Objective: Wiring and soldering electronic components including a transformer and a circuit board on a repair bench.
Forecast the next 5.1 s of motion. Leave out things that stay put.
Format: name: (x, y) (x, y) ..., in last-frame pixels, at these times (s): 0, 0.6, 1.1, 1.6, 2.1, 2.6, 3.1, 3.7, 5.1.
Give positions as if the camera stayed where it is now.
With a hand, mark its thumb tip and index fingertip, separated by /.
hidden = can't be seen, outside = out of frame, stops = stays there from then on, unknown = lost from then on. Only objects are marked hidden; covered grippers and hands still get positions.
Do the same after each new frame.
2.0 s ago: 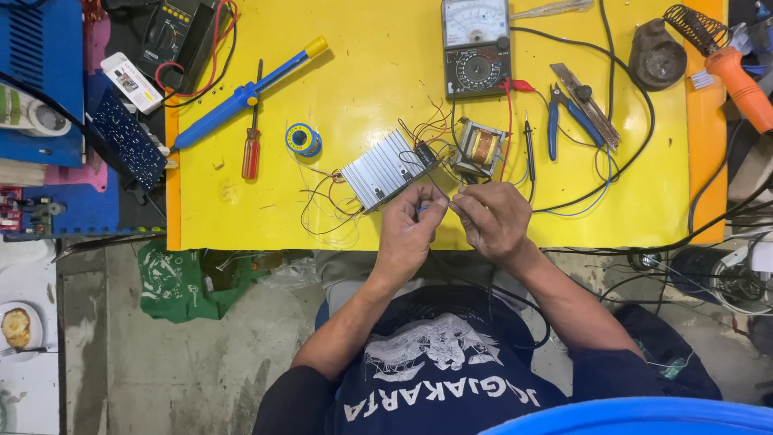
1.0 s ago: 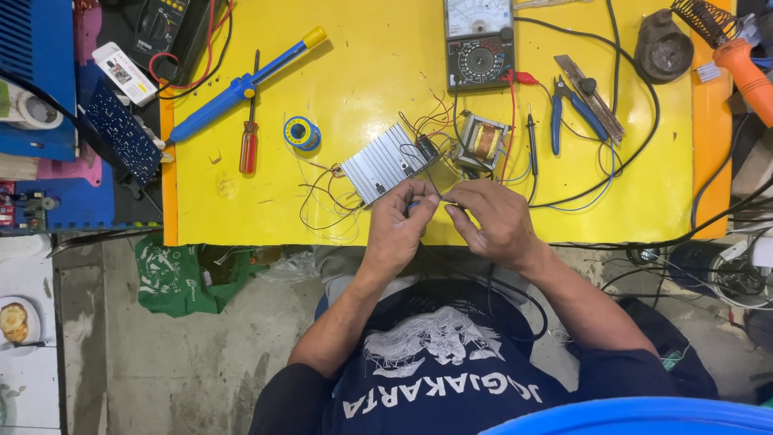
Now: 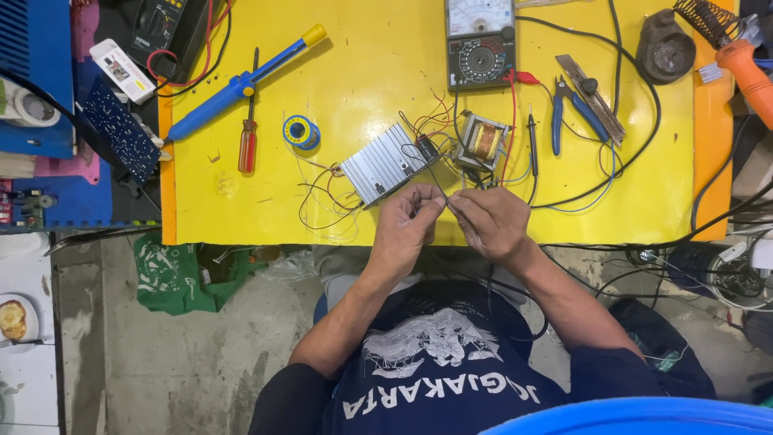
left hand: (442, 201)/(445, 198) (445, 202)/(446, 200) (436, 202)/(443, 194) (433, 200)/(439, 195) (436, 200)/(442, 195) (436, 198)/(443, 194) (439, 202)/(445, 198) (410, 207)/(411, 186) (435, 180)/(433, 140)
right hand: (448, 201)/(449, 198) (460, 195)/(455, 199) (452, 195)/(449, 212) (448, 207)/(443, 205) (449, 205)/(448, 205) (454, 201)/(457, 194) (446, 200)/(448, 197) (465, 133)/(453, 128) (480, 183)/(480, 176)

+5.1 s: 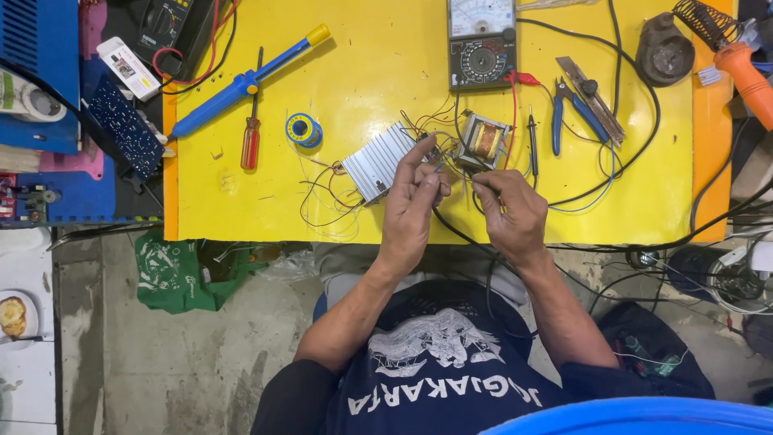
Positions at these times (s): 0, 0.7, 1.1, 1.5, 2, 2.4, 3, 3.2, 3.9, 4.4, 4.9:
left hand: (433, 179)/(431, 139) (442, 180)/(441, 156) (445, 188)/(451, 182) (447, 195)/(448, 186) (439, 192)/(442, 189) (443, 195)/(445, 189) (448, 197)/(449, 189) (448, 197)/(450, 191) (444, 199)/(446, 194) (442, 201)/(444, 192) (437, 199)/(442, 193)
right hand: (477, 182)/(477, 176) (458, 184)/(455, 182) (456, 183)/(451, 181) (456, 187)/(453, 185) (464, 181)/(460, 178) (452, 187)/(451, 185) (456, 188)/(452, 182) (458, 188)/(457, 178) (450, 193)/(446, 189) (448, 194)/(451, 193) (456, 188)/(452, 181)

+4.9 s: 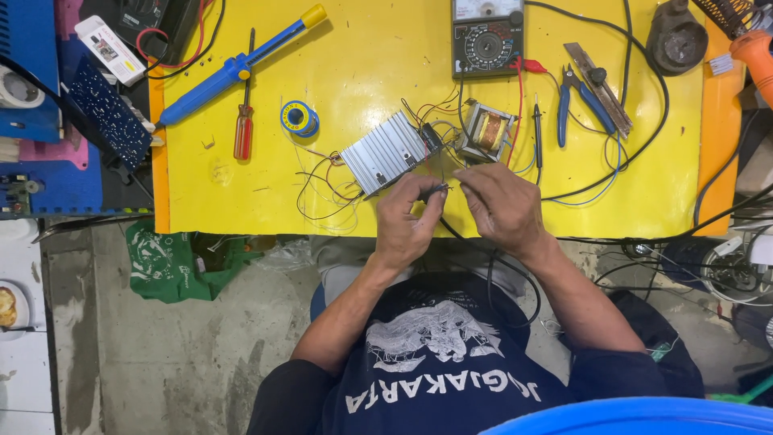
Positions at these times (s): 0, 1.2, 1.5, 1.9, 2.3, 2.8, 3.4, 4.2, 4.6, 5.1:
circuit board with finned heatsinks: (388, 152) (388, 152) (388, 152) (388, 152) (388, 152) (383, 155) (385, 123) (394, 144) (394, 143) (380, 149)
small bundle of thin coloured wires: (329, 166) (329, 166) (329, 166) (329, 166) (329, 166) (335, 166) (154, 50) (225, 54) stops
left hand: (440, 193)/(445, 187) (450, 199)/(453, 193) (446, 197)/(448, 190) (454, 202)/(455, 194) (328, 201)/(319, 178) (339, 164)/(327, 161) (167, 73)/(124, 64) (391, 191)/(392, 94) (376, 178)/(391, 99) (366, 185)/(363, 107)
right hand: (461, 182)/(456, 175) (464, 196)/(460, 204) (465, 193)/(464, 179) (461, 191)/(460, 195) (494, 153)/(479, 145) (379, 167)/(370, 117) (394, 119)/(401, 110) (474, 169)/(493, 99) (473, 164)/(493, 106) (492, 164)/(493, 99)

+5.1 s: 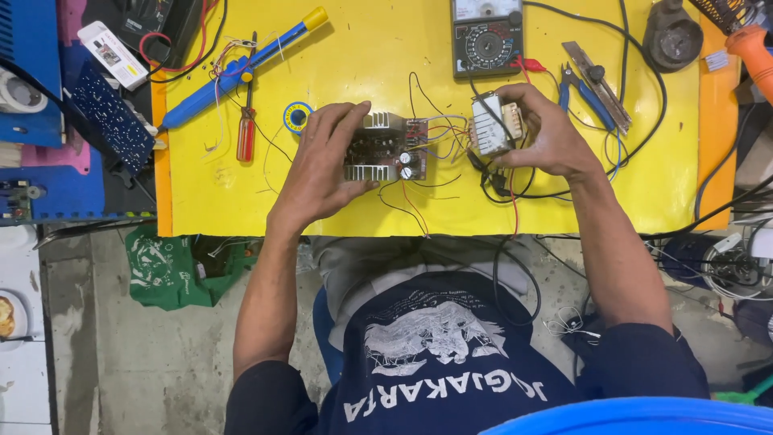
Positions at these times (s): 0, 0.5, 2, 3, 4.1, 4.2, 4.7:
circuit board with finned heatsinks: (385, 149) (392, 153) (380, 172) (387, 179) (414, 181) (419, 188) (405, 168)
left hand: (371, 184)/(368, 107) (388, 195)/(363, 114) (380, 181)/(368, 126) (391, 135)/(378, 157) (413, 201)/(390, 142) (415, 190)/(400, 146) (377, 160)/(390, 135)
right hand: (495, 162)/(495, 97) (505, 134)/(473, 87) (458, 122)/(475, 113) (460, 101)/(503, 116) (476, 131)/(502, 88) (486, 125)/(502, 87) (490, 124)/(500, 91)

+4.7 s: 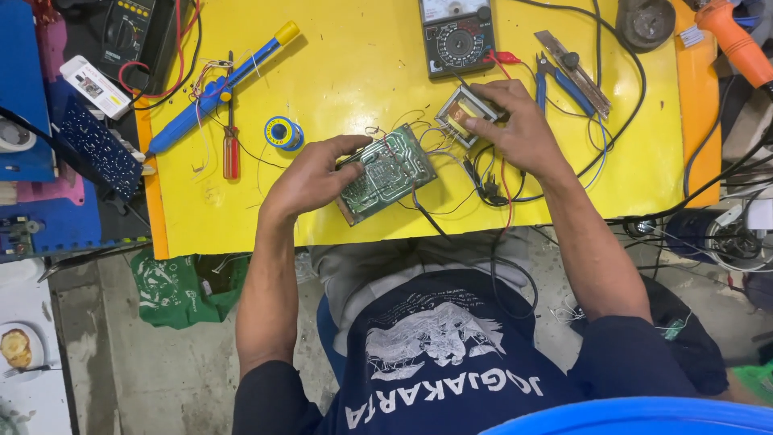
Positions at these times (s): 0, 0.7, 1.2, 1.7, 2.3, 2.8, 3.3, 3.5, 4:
left hand: (358, 167)/(369, 141) (443, 131)/(423, 143) (441, 138)/(421, 139) (438, 137)/(414, 132) (438, 138)/(428, 141) (451, 113)/(431, 129) (424, 127)/(416, 136) (428, 139)/(422, 136) (434, 141)/(431, 146)

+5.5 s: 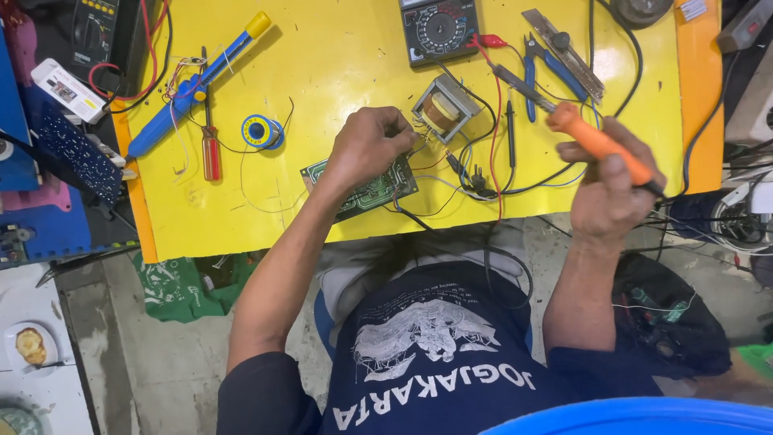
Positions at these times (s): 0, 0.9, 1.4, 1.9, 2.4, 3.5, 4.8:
orange soldering iron: (575, 127) (508, 172) (506, 170) (504, 173) (500, 177) (744, 86) (734, 19)
left hand: (415, 135)/(408, 145) (411, 144)/(414, 144) (409, 143)/(412, 143) (411, 143)/(408, 141) (412, 152)/(408, 150) (415, 155)/(399, 135) (449, 129)/(421, 89)
right hand: (610, 155)/(605, 125) (517, 176)/(518, 167) (517, 174)/(516, 164) (507, 179)/(514, 168) (504, 181)/(507, 171) (761, 112)/(766, 93) (473, 52)/(490, 21)

